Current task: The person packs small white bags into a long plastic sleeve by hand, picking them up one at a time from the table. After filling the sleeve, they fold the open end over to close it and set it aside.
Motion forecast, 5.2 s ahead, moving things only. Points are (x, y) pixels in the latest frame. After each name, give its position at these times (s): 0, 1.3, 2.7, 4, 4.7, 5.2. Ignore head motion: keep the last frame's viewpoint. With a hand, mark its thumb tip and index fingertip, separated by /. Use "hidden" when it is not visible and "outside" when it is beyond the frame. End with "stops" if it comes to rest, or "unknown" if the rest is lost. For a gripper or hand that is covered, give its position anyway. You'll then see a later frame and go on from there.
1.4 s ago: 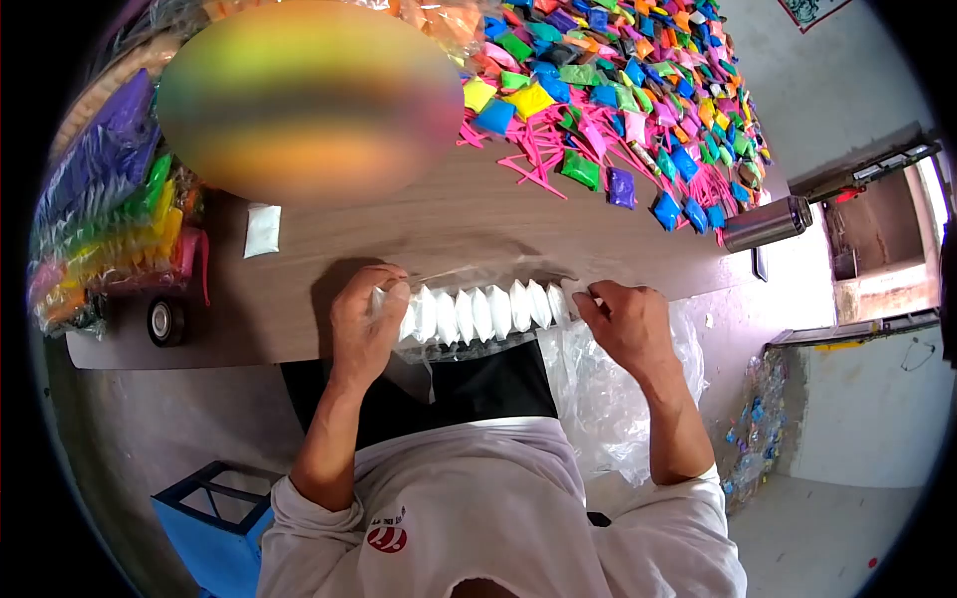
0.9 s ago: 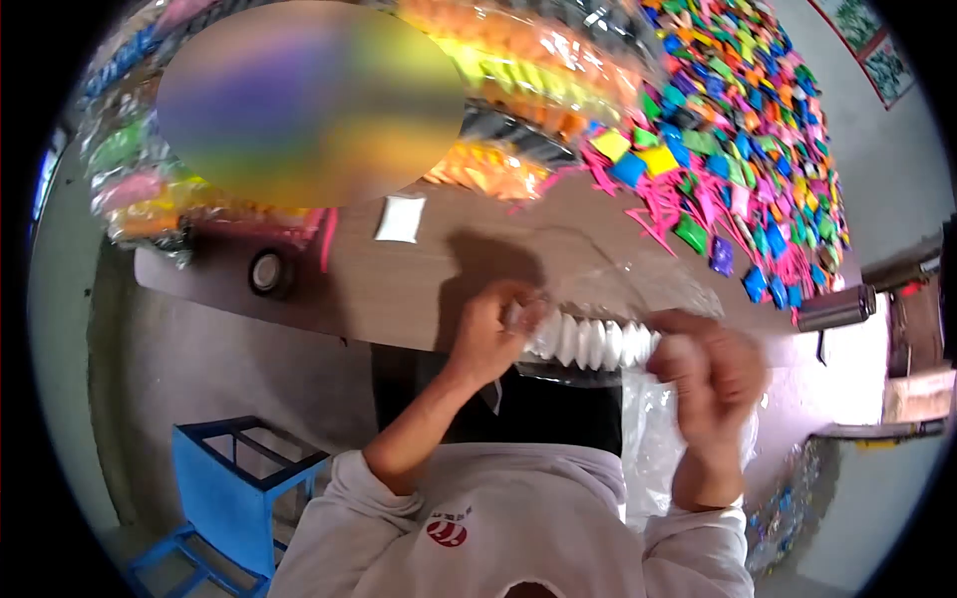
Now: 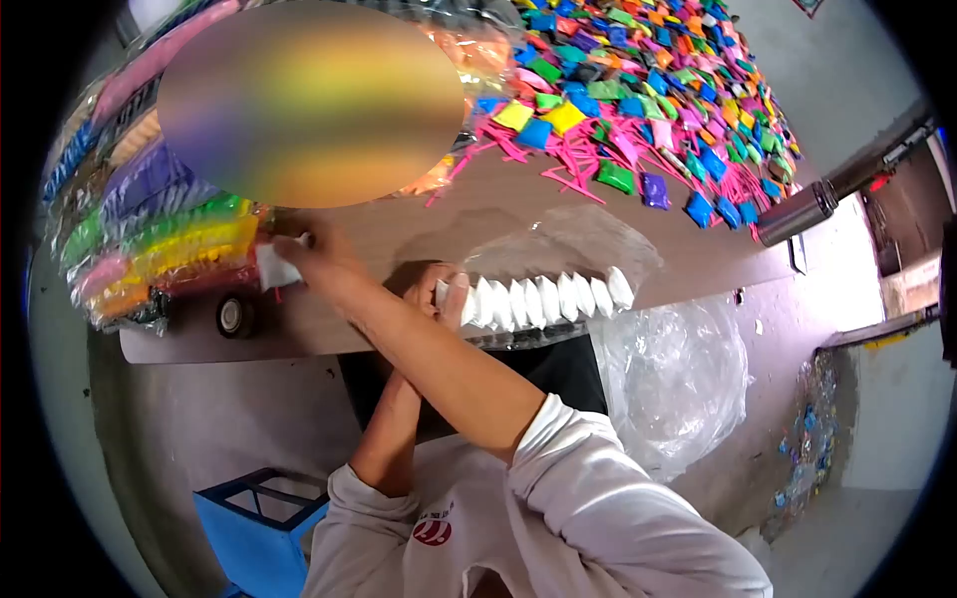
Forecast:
small white bag: (278, 263) (565, 298) (549, 292) hidden hidden hidden
clear plastic sleeve of white bags: (535, 299) (515, 301) (511, 300) (543, 295) (512, 276) (526, 258)
left hand: (467, 279)/(458, 273) (460, 282)/(453, 277) (460, 281)/(453, 275) (457, 274)/(457, 270) (443, 242)/(446, 258) (473, 257)/(462, 251)
right hand: (279, 238)/(285, 242) (568, 287)/(572, 283) (555, 296)/(548, 266) (618, 341)/(618, 305) (581, 268)/(570, 254) (574, 248)/(568, 241)

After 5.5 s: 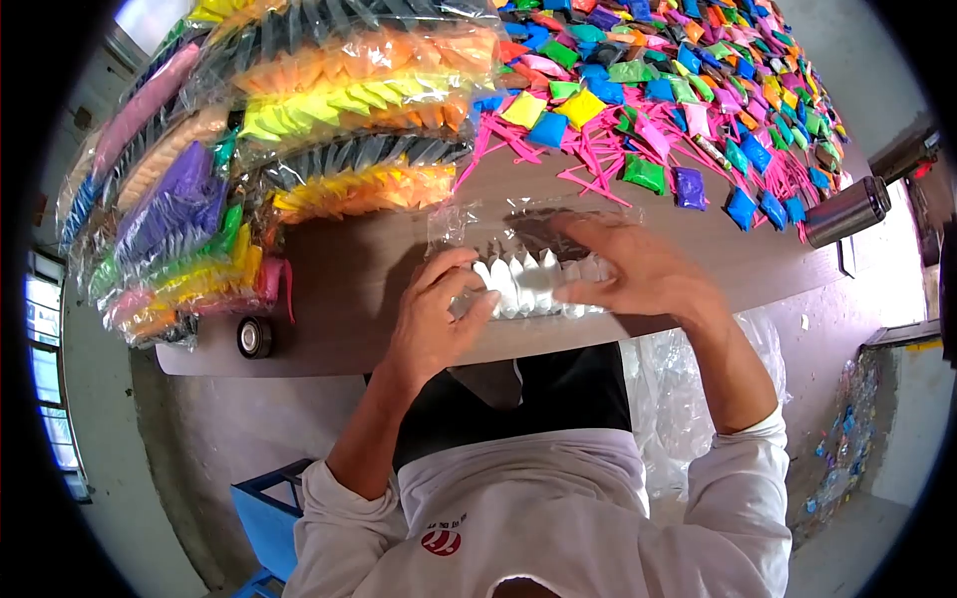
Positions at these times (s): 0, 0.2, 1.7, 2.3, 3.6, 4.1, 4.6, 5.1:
clear plastic sleeve of white bags: (531, 281) (521, 283) (518, 291) (525, 290) (531, 290) (549, 286) (547, 291) (534, 292)
left hand: (488, 297)/(476, 284) (476, 286)/(468, 277) (438, 313)/(427, 300) (439, 294)/(426, 287) (437, 278)/(431, 277) (482, 277)/(474, 273) (481, 268)/(472, 270) (492, 277)/(477, 280)
right hand: (562, 295)/(556, 227) (521, 317)/(499, 240) (522, 273)/(510, 262) (502, 286)/(483, 251) (491, 274)/(475, 272) (591, 233)/(590, 202) (600, 285)/(596, 258) (561, 306)/(542, 268)

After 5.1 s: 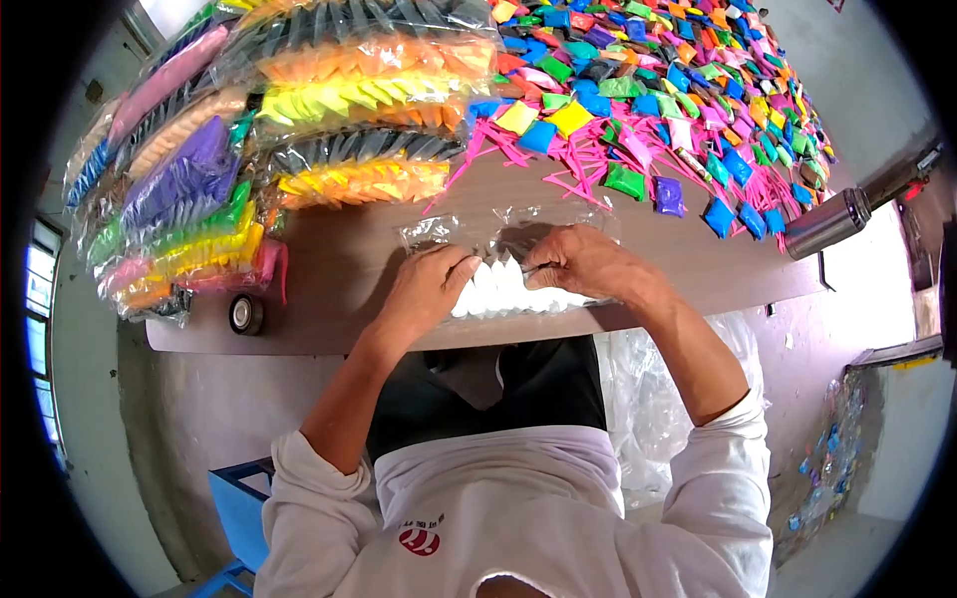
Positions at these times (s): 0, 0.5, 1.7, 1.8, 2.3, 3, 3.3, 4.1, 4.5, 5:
left hand: (476, 263)/(462, 267) (473, 263)/(460, 270) (483, 267)/(473, 268) (482, 267)/(471, 269) (481, 266)/(465, 269) (482, 266)/(464, 273) (484, 262)/(470, 263) (509, 265)/(488, 267) stops
right hand: (539, 295)/(523, 261) (503, 295)/(494, 271) (592, 271)/(590, 234) (578, 283)/(573, 257) (554, 270)/(550, 259) (526, 276)/(523, 264) (512, 279)/(517, 271) (533, 271)/(530, 269) (590, 258)/(590, 246) (568, 286)/(560, 267)

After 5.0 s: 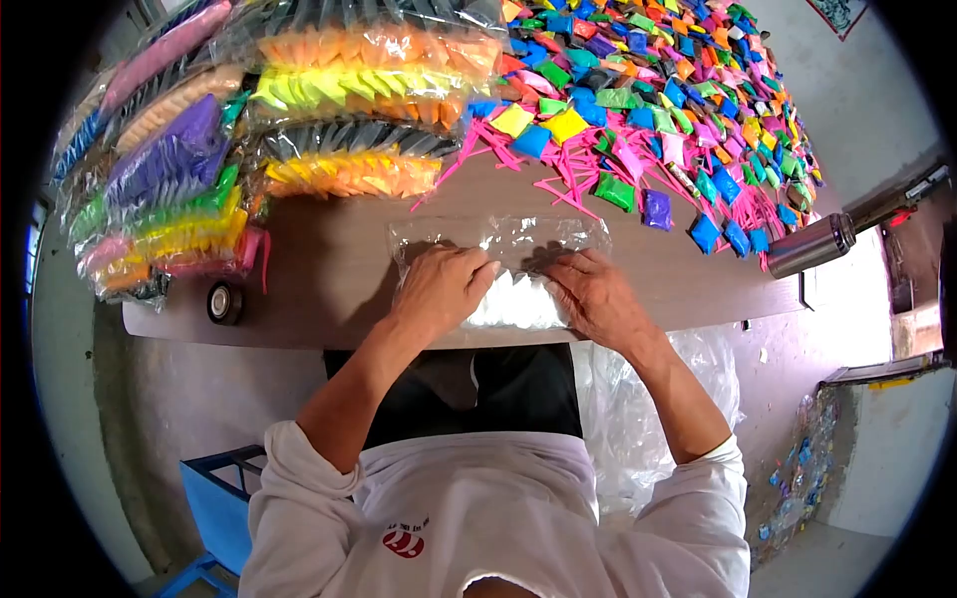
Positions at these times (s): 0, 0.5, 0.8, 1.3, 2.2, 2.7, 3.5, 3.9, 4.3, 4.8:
left hand: (492, 267)/(474, 271) (495, 269)/(476, 271) (495, 268)/(477, 272) (494, 268)/(478, 271) (371, 244)/(370, 264) (405, 237)/(398, 270) (391, 293)/(386, 303) stops
right hand: (555, 294)/(548, 273) (522, 298)/(512, 279) (505, 232)/(501, 201) (500, 248)/(500, 235) (509, 280)/(499, 269) (514, 294)/(497, 280) (533, 305)/(541, 288) (642, 221)/(633, 246) (618, 202)/(605, 236) (602, 230)/(604, 248)

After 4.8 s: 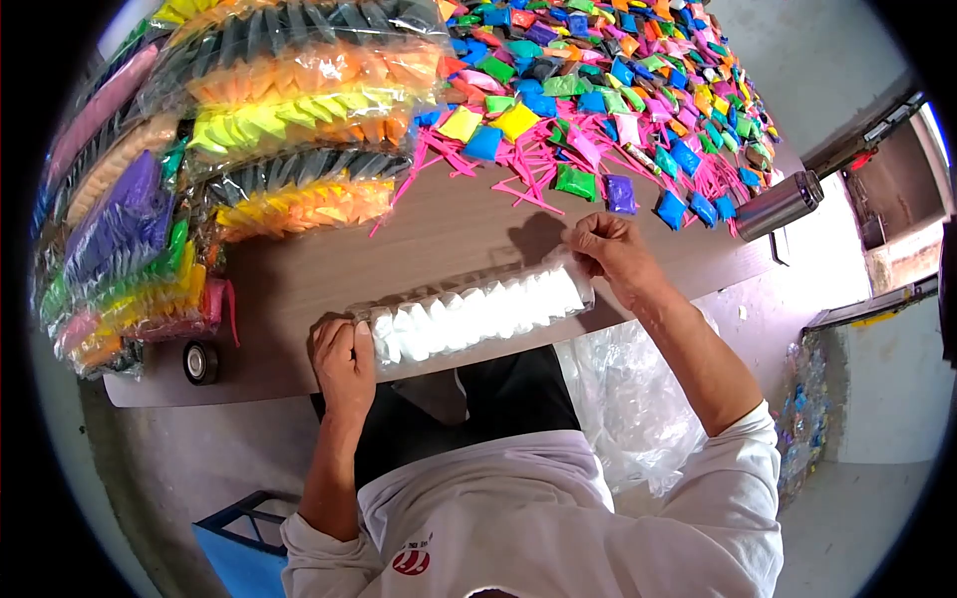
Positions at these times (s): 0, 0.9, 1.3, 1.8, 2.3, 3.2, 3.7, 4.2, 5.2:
left hand: (363, 325)/(360, 336) (365, 322)/(362, 331) (367, 323)/(363, 335) (366, 326)/(361, 338) (367, 327)/(360, 336) (594, 436)/(572, 430) (567, 456)/(561, 453) (593, 455)/(581, 448) (572, 455)/(570, 447)
right hand: (570, 227)/(574, 245) (582, 266)/(579, 242) (591, 267)/(600, 237) (507, 341)/(509, 291) (517, 350)/(523, 299) (392, 473)/(394, 471) (439, 494)/(429, 484) (444, 494)/(436, 485) (490, 519)/(482, 515)

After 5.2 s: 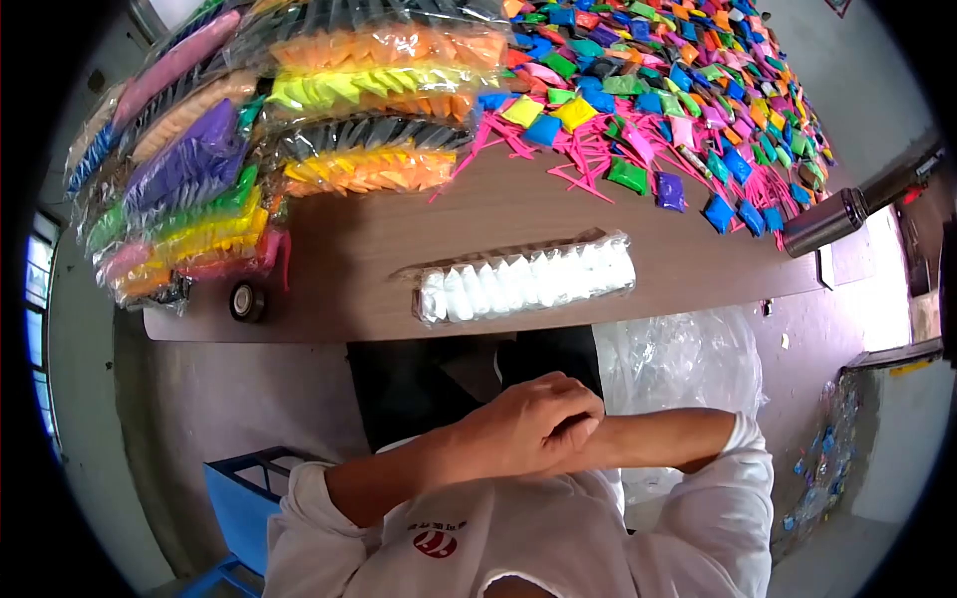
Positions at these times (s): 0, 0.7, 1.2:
left hand: (589, 426)/(589, 418) (358, 304)/(379, 337) (389, 345)/(405, 371)
right hand: (498, 487)/(491, 483) (535, 312)/(519, 272) (524, 273)/(521, 256)

